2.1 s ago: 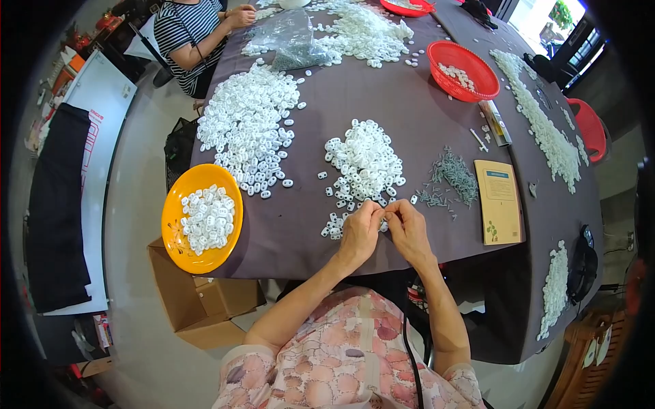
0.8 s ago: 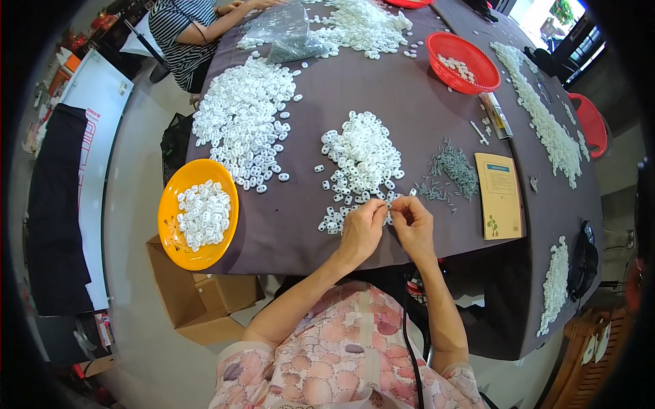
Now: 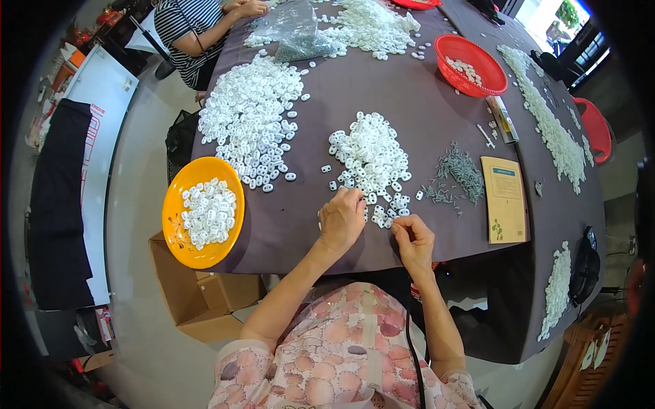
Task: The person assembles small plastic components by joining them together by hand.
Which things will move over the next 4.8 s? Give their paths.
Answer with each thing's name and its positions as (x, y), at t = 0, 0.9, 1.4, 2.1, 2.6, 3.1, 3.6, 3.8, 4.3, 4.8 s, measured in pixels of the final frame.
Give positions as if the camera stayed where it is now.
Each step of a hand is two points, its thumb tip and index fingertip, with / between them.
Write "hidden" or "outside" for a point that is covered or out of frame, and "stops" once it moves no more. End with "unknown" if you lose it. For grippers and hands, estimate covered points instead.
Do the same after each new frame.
small white plastic insert: hidden hidden (370, 221) (372, 222) (370, 226) (369, 227) (370, 228) (370, 234) (369, 234) (367, 227)
left hand: (363, 202)/(361, 200) (358, 195)/(356, 194) (365, 219)/(370, 220) (364, 227)/(371, 220) (367, 227)/(371, 225) (367, 228)/(370, 226) (370, 230)/(373, 228) (369, 235)/(373, 236) (366, 233)/(371, 232) (365, 229)/(369, 229)
right hand: (396, 226)/(396, 225) (392, 226)/(392, 225) (377, 220)/(377, 216) (379, 223)/(376, 220) (380, 227)/(377, 222) (379, 228)/(375, 226) (377, 230)/(374, 229) (376, 236)/(372, 234) (378, 232)/(373, 230) (373, 229)/(369, 228)

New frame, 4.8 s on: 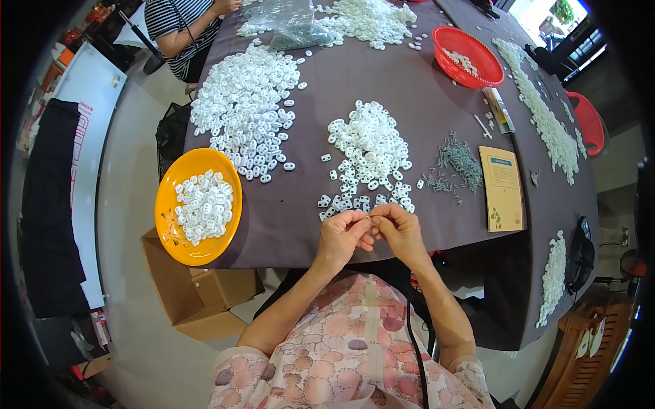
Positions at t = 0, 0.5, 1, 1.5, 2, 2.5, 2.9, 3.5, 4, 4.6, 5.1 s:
white oval two-hole plastic shell: hidden hidden (386, 193) (380, 213) (381, 218) (382, 214) (376, 220) (374, 223) (377, 227) hidden hidden
left hand: (368, 219)/(371, 218) (362, 222)/(363, 223) (361, 221)/(363, 222) (368, 222)/(370, 223) (370, 219)/(373, 219) (372, 222)/(373, 224) (373, 223)/(375, 225) (369, 224)/(374, 223) (374, 230)/(376, 223) (376, 233)/(379, 232) (375, 233)/(375, 228)
right hand: (375, 219)/(371, 218) (377, 188)/(374, 181) (389, 193)/(384, 195) (383, 218)/(384, 210) (385, 219)/(381, 208) (386, 217)/(384, 207) (381, 220)/(378, 212) (379, 227)/(376, 220) (386, 229)/(383, 224) (387, 238)/(382, 231) (387, 238)/(380, 230)

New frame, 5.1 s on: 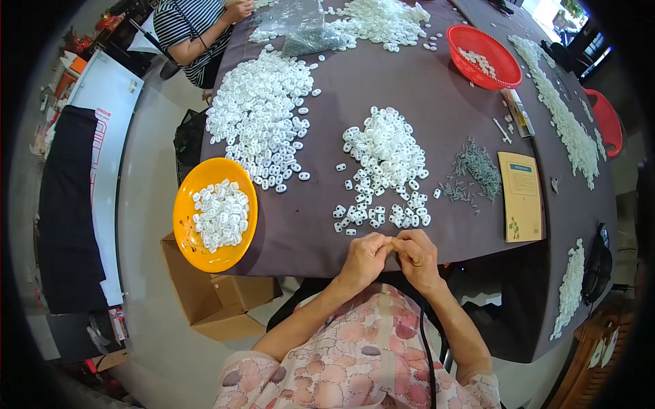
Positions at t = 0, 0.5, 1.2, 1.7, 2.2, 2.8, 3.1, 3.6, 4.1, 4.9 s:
white oval two-hole plastic shell: hidden hidden (392, 242) (271, 217) hidden hidden hidden hidden hidden hidden
small white plastic insert: (437, 193) (437, 193) (437, 193) (436, 192) (434, 201) (413, 231) (400, 236) (395, 231) (398, 236) (402, 243)
left hand: (391, 243)/(391, 238) (388, 239)/(392, 242) (389, 238)/(390, 240) (267, 219)/(271, 218) (272, 208)/(270, 210) (412, 234)/(414, 229) (397, 235)/(400, 238) (391, 230)/(397, 230) (393, 234)/(399, 234) (398, 242)/(401, 244)
right hand: (402, 248)/(395, 240) (398, 243)/(396, 235) (398, 246)/(398, 235) (437, 197)/(438, 190) (439, 203)/(438, 199) (418, 235)/(416, 230) (451, 192)/(450, 189) (451, 174)/(454, 174) (415, 234)/(411, 231) (410, 243)/(409, 237)

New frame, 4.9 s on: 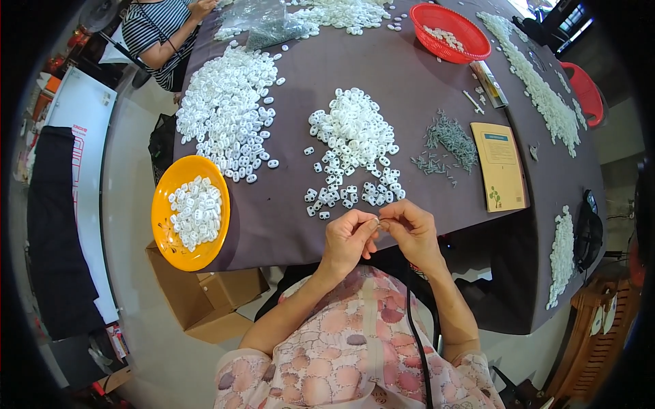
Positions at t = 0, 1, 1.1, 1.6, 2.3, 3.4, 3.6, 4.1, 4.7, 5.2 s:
small white plastic insert: (377, 221) (366, 225) (362, 221) (340, 222) (326, 217) (326, 217) (326, 217) (339, 213) (352, 208) (351, 212)
white oval two-hole plastic shell: hidden hidden hidden hidden hidden hidden hidden (363, 164) (366, 191) (356, 202)
left hand: (374, 221)/(377, 222) (365, 227)/(368, 224) (362, 224)/(366, 222) (335, 221)/(340, 219) (324, 216)/(329, 215) (323, 217)/(329, 215) (323, 217)/(328, 216) (333, 211)/(338, 210) (347, 208)/(351, 207) (348, 209)/(352, 209)
right hand: (386, 221)/(384, 215) (375, 225)/(371, 213) (371, 223)/(367, 210) (356, 223)/(356, 212) (365, 166)/(359, 155) (351, 156)/(352, 150) (350, 153)/(352, 144) (365, 168)/(361, 159) (370, 192)/(367, 184) (363, 204)/(359, 194)

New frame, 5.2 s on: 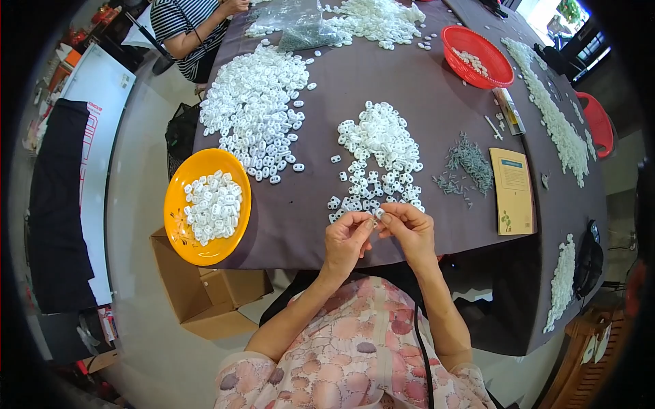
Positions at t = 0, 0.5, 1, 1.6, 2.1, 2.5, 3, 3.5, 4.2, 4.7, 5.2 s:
white oval two-hole plastic shell: (378, 213) (374, 216) (378, 219) hidden hidden hidden (381, 236) (353, 222) hidden hidden hidden
left hand: (370, 220)/(373, 219) (369, 220)/(373, 220) (372, 223)/(377, 219) (385, 237)/(388, 234) (384, 239)/(387, 237) (382, 237)/(385, 235) (378, 232)/(381, 234) (345, 218)/(351, 220) (218, 203)/(221, 206) (302, 207)/(299, 207) (322, 210)/(319, 211)
right hand: (384, 216)/(382, 206) (380, 220)/(377, 210) (382, 225)/(380, 215) (394, 242)/(392, 235) (394, 243)/(391, 238) (394, 243)/(388, 237) (391, 238)/(389, 229) (394, 203)/(392, 203) (395, 200)/(392, 200) (394, 200)/(394, 197) (387, 202)/(386, 202)

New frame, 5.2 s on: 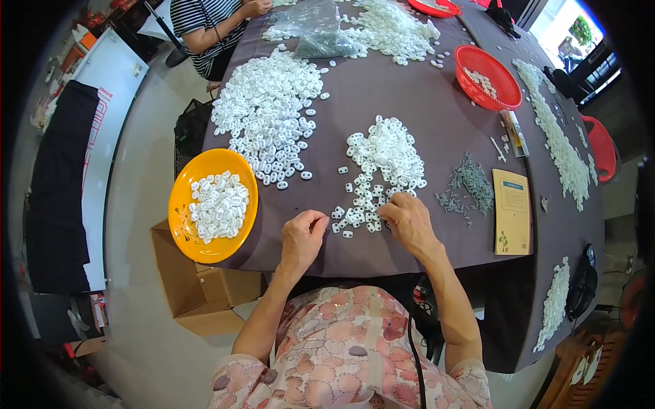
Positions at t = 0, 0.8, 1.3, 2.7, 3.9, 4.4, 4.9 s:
small white plastic insert: (349, 187) (369, 212) (381, 228) (377, 231) (375, 233) (377, 240) (369, 235)
left hand: (325, 219)/(322, 219) (347, 196)/(345, 192) (377, 228)/(381, 221) (372, 230)/(376, 230) (373, 235)/(376, 237) (373, 238)/(378, 239) (369, 236)/(371, 237)
right hand: (388, 216)/(388, 215) (390, 240)/(391, 238) (386, 230)/(388, 229) (382, 237)/(381, 232) (382, 238)/(383, 229) (384, 241)/(385, 235) (405, 212)/(406, 208)

